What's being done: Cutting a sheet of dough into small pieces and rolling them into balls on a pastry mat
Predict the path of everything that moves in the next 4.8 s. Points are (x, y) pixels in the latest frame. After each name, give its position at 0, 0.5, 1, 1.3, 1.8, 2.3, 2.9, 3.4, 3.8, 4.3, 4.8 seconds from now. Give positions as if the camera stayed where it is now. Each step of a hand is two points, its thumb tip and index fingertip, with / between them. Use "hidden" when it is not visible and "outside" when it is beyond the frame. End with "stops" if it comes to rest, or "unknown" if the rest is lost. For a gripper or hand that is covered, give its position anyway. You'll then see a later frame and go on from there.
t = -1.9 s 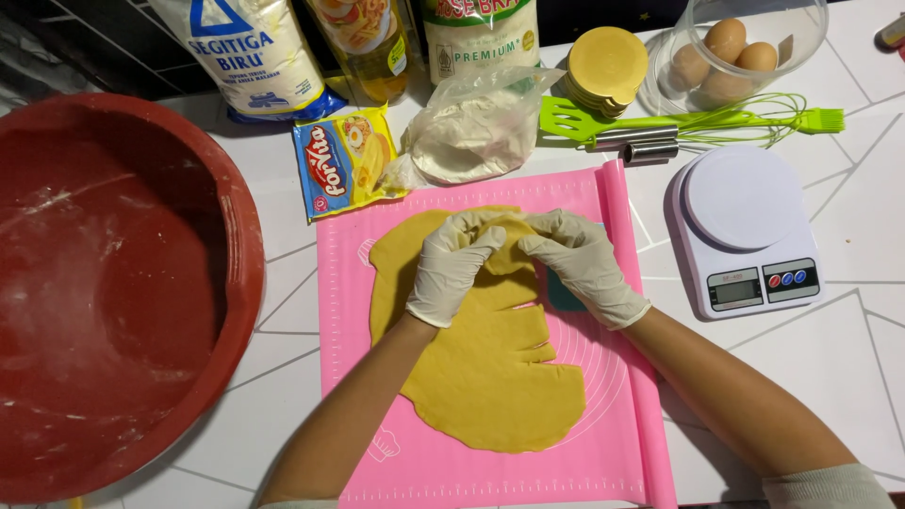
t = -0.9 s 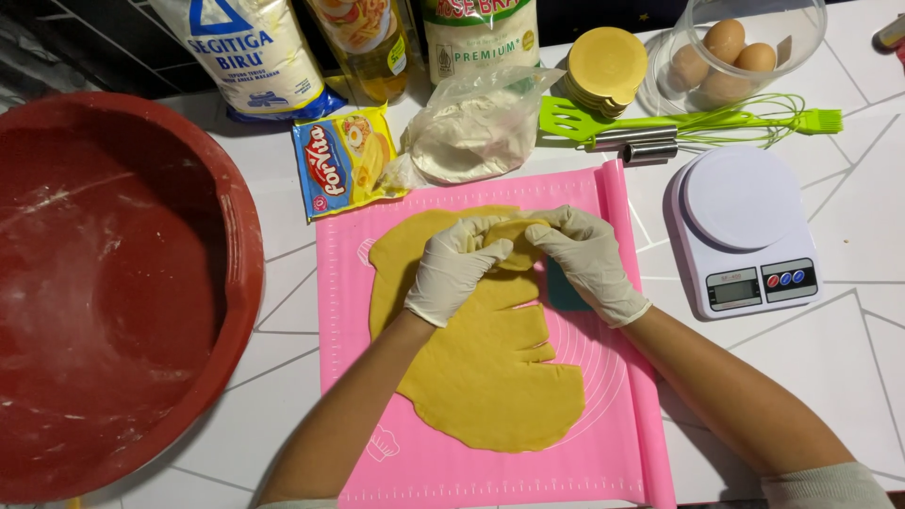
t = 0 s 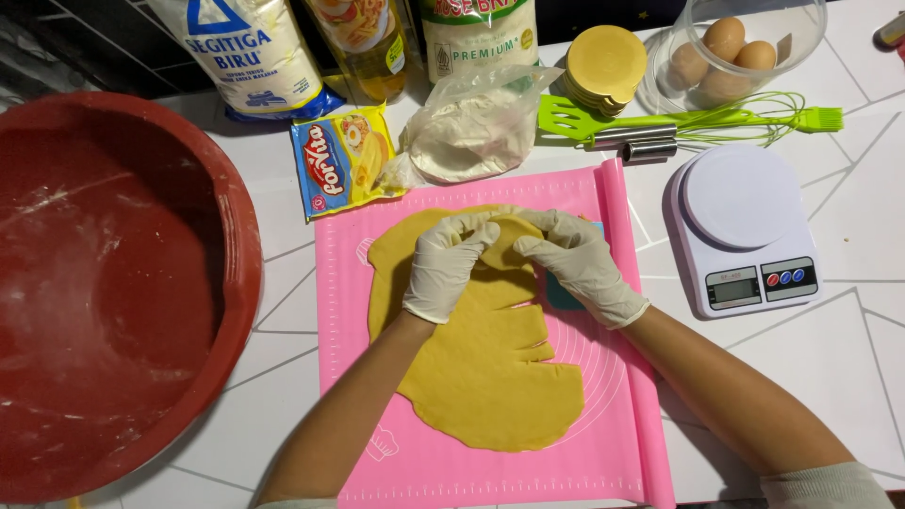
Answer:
small piece of yellow dough: (509, 243) (511, 248) (514, 244) (515, 237) (517, 246) (523, 251) (516, 243) (516, 239) (524, 251) stops
left hand: (494, 221)/(489, 211) (524, 240)/(514, 224) (504, 229)/(499, 220) (512, 220)/(508, 205) (522, 241)/(511, 224) (532, 254)/(516, 236) (513, 231)/(506, 225) (516, 237)/(504, 215) (527, 260)/(513, 239) (526, 252)/(515, 238) (514, 240)/(503, 228)
right hand: (507, 242)/(510, 216) (511, 228)/(510, 211) (517, 236)/(521, 221) (498, 246)/(505, 217) (516, 232)/(521, 215) (519, 227)/(524, 226) (516, 227)/(520, 222) (512, 221)/(515, 204) (524, 232)/(528, 230) (517, 226)/(521, 238) (516, 228)/(522, 234)

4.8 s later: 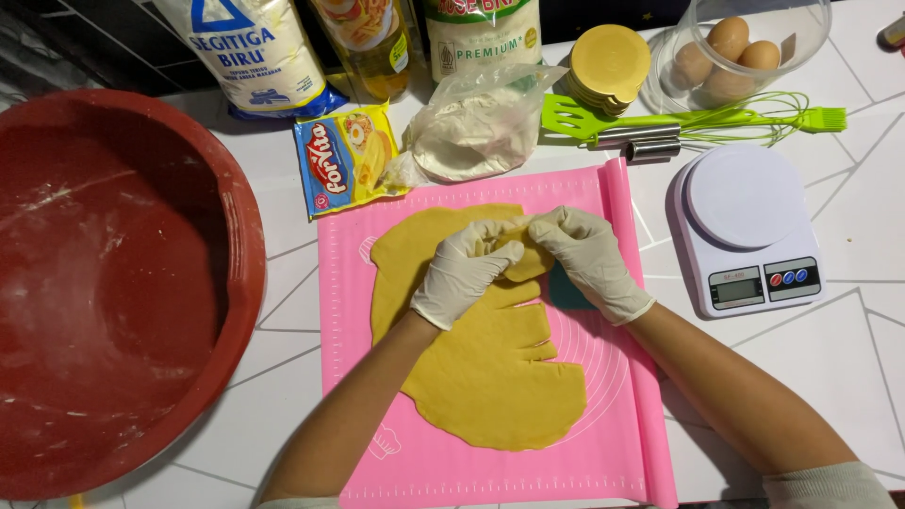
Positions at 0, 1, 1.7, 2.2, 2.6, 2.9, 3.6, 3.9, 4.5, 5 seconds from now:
small piece of yellow dough: (527, 252) (522, 239) (513, 239) (518, 238) (520, 246) (515, 240) (517, 246) (519, 239) (521, 244) (524, 246)
right hand: (520, 226)/(526, 232) (523, 230)/(526, 214) (512, 238)/(516, 219) (515, 235)/(519, 221) (520, 220)/(523, 215) (516, 228)/(518, 212) (504, 239)/(508, 222) (522, 233)/(525, 225) (524, 227)/(528, 222) (520, 234)/(522, 223)

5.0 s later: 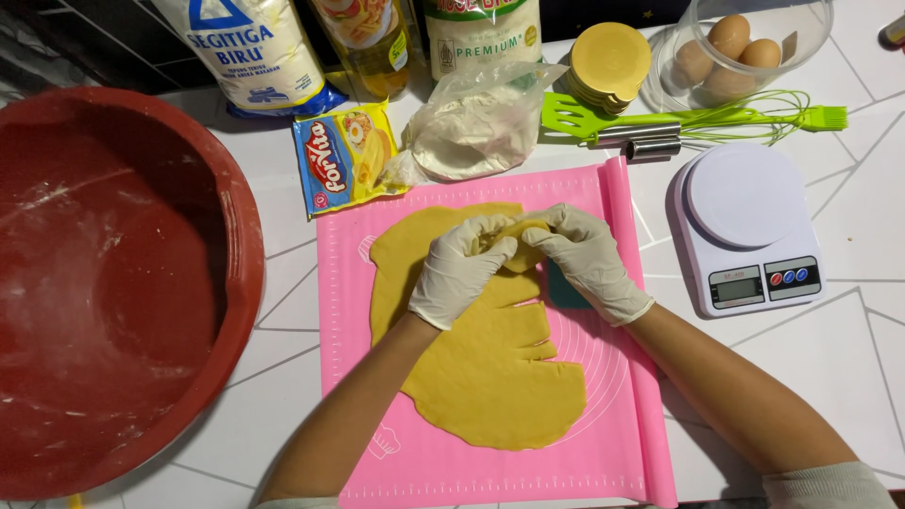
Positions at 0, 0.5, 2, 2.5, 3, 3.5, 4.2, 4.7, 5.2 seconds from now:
small piece of yellow dough: (523, 245) (520, 240) (516, 244) (517, 238) (557, 222) stops
round gold cake board: (611, 55) (611, 55) (611, 55) (611, 55) (611, 55) (611, 55) (609, 58) (486, 200) (430, 202)
left hand: (523, 242)/(509, 221) (529, 240)/(513, 222) (502, 225)/(502, 219) (503, 222)/(500, 214) (481, 240)/(485, 228) (488, 234)/(494, 226) (468, 209)/(495, 210) (421, 193)/(486, 197) (383, 170)/(428, 158)
right hand: (520, 233)/(522, 222) (519, 237)/(523, 226) (520, 233)/(523, 216) (523, 222)/(523, 209) (564, 206)/(560, 193) (592, 180)/(592, 171) (624, 111)/(617, 86) (528, 221)/(511, 210) (508, 131)/(506, 120)

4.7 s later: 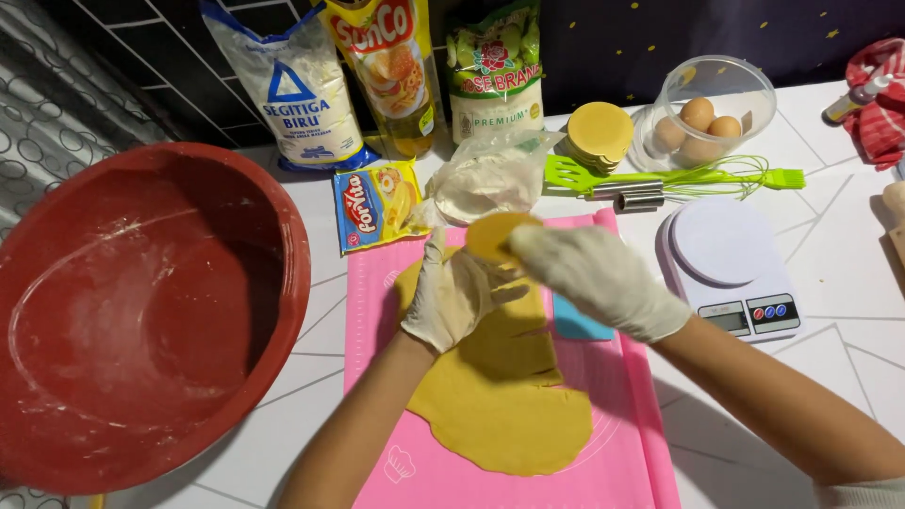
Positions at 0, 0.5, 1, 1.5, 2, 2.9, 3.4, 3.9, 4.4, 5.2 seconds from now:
round gold cake board: (501, 238) (451, 241) (450, 239) (453, 239) (455, 239) (459, 241) (472, 248) (495, 257) stops
left hand: (442, 235)/(498, 239) (412, 214)/(449, 206) (420, 215)/(450, 209) (424, 217)/(455, 212) (420, 214)/(450, 207) (424, 208)/(463, 198) (436, 221)/(483, 221) (465, 238)/(501, 241) (468, 241)/(505, 241) (466, 241)/(499, 245)
right hand: (536, 258)/(521, 249) (518, 184)/(516, 175) (498, 186)/(491, 179) (473, 167)/(474, 168) (478, 162)/(475, 154) (469, 217)/(467, 213) (478, 317)/(477, 265) (478, 357)/(476, 279) (488, 353)/(484, 282) (515, 324)/(510, 304)

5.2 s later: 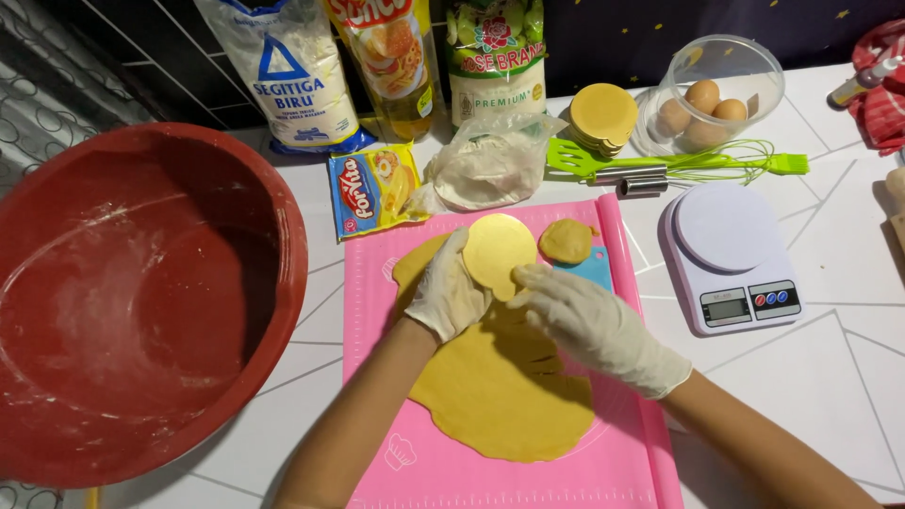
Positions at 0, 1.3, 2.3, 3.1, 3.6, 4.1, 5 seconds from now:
small piece of yellow dough: (566, 242) (502, 255) (505, 263) (530, 261) (530, 262) (517, 267) (584, 243)
round gold cake board: (499, 252) (495, 259) (505, 257) (530, 262) (529, 263) (514, 267) (586, 245)
left hand: (468, 228)/(501, 232) (468, 223)/(509, 230) (487, 232)/(510, 234) (509, 246)/(516, 231) (519, 249)/(516, 232) (493, 248)/(492, 234) (521, 252)/(523, 256)
right hand: (519, 312)/(514, 292) (497, 324)/(499, 266) (518, 299)/(513, 253) (552, 249)/(556, 261) (553, 235)/(557, 221) (522, 292)/(521, 251) (612, 234)/(608, 240)

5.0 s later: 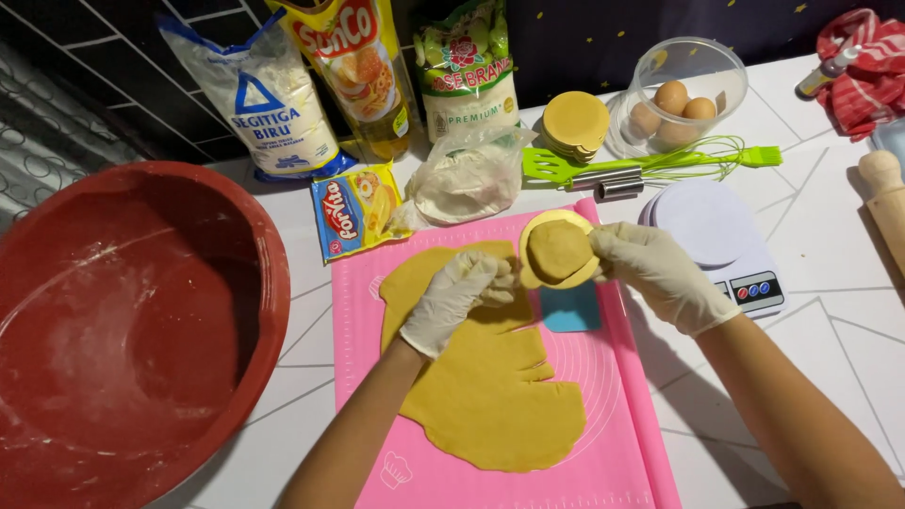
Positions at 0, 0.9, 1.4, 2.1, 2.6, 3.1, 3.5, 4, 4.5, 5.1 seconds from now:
small piece of yellow dough: (559, 249) hidden hidden outside stops
round gold cake board: (560, 250) hidden hidden outside stops
blue plastic dough scraper: (570, 301) (570, 301) (570, 301) (570, 301) (561, 293) (583, 360) (566, 350) (589, 352) (565, 406) (551, 386)
left hand: (500, 261)/(503, 265) (520, 297)/(516, 270) (485, 351)/(474, 301) (505, 387)/(492, 324) (512, 400)/(493, 330) (525, 417)/(509, 339) (524, 412)/(507, 339) (530, 417)/(512, 340) (534, 406)/(511, 339) (532, 406)/(511, 338)

